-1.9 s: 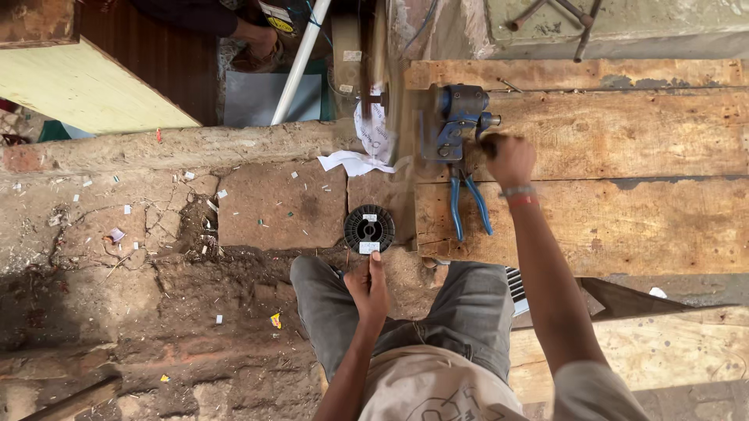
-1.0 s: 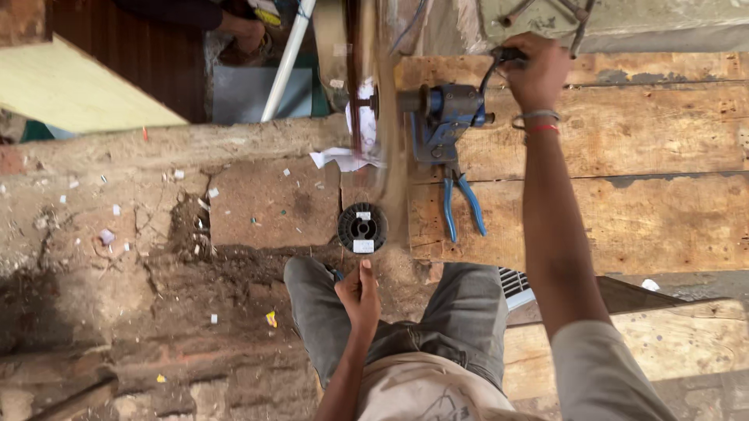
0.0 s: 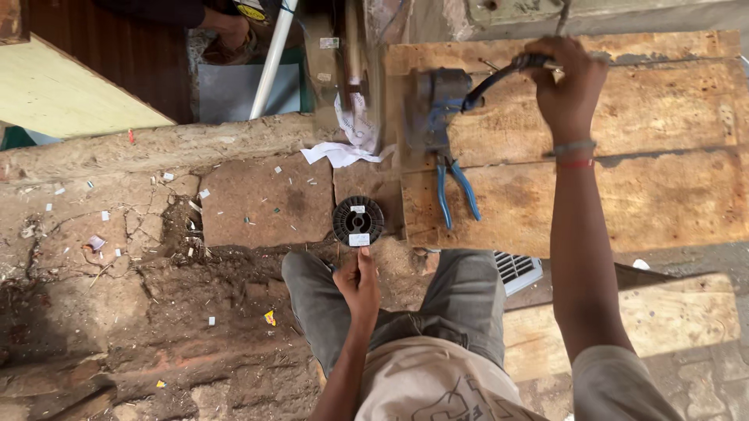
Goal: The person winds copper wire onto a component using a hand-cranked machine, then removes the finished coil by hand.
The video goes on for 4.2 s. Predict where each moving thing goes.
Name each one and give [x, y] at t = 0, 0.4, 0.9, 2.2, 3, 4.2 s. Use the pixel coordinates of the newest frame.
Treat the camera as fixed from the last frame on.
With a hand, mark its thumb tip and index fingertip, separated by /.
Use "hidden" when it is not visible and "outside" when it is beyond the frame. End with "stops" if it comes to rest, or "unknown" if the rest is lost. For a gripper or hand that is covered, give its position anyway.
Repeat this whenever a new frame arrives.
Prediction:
blue winding machine crank handle: [506, 70] [474, 82] [482, 140] [484, 136] [478, 94] [479, 76]
copper wire coil: [345, 58] [347, 75] stops
right hand: [529, 62]/[528, 52] [472, 69]/[483, 56] [505, 157]/[500, 154] [506, 153]/[505, 146] [477, 94]/[472, 86] [475, 74]/[472, 67]

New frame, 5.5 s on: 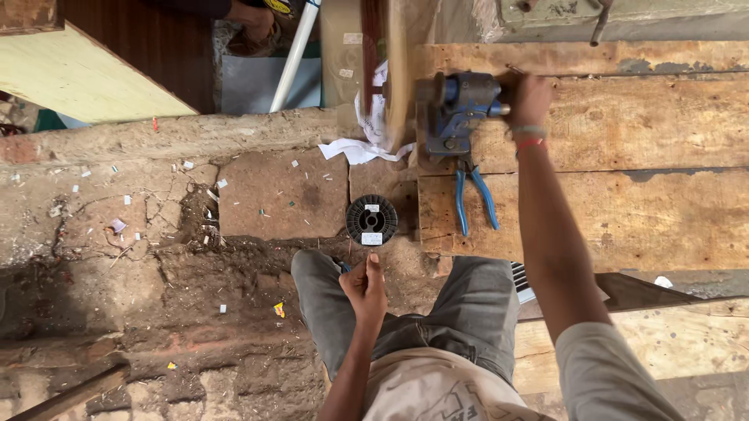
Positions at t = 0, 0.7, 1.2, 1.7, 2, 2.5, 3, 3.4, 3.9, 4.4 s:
blue winding machine crank handle: [507, 87] [536, 116] [505, 86] [514, 155] [534, 78] [510, 108] [497, 145] [498, 156] [499, 177] [499, 177]
wooden coil winding frame: [393, 82] [395, 100] [395, 90] [392, 96] [401, 92] [405, 84] [401, 70] [408, 77] [387, 85] hidden
copper wire coil: [369, 64] [368, 86] [368, 68] [367, 91] [370, 83] [378, 67] [378, 77] [379, 71] hidden hidden
left hand: [373, 257]/[369, 285] [377, 263]/[374, 289] [378, 259]/[374, 287] [379, 263]/[372, 293] [370, 263]/[376, 295] [376, 213]/[372, 248] [371, 196]/[383, 218] [382, 90]/[388, 46] [360, 92]/[356, 87] [335, 84]/[343, 73]
right hand: [499, 82]/[497, 79] [571, 98]/[566, 94] [503, 83]/[498, 76] [542, 164]/[537, 159] [569, 65]/[564, 51] [506, 110]/[504, 98] [500, 157]/[496, 150] [439, 83]/[438, 71] [389, 51]/[398, 54] [364, 78]/[370, 82]

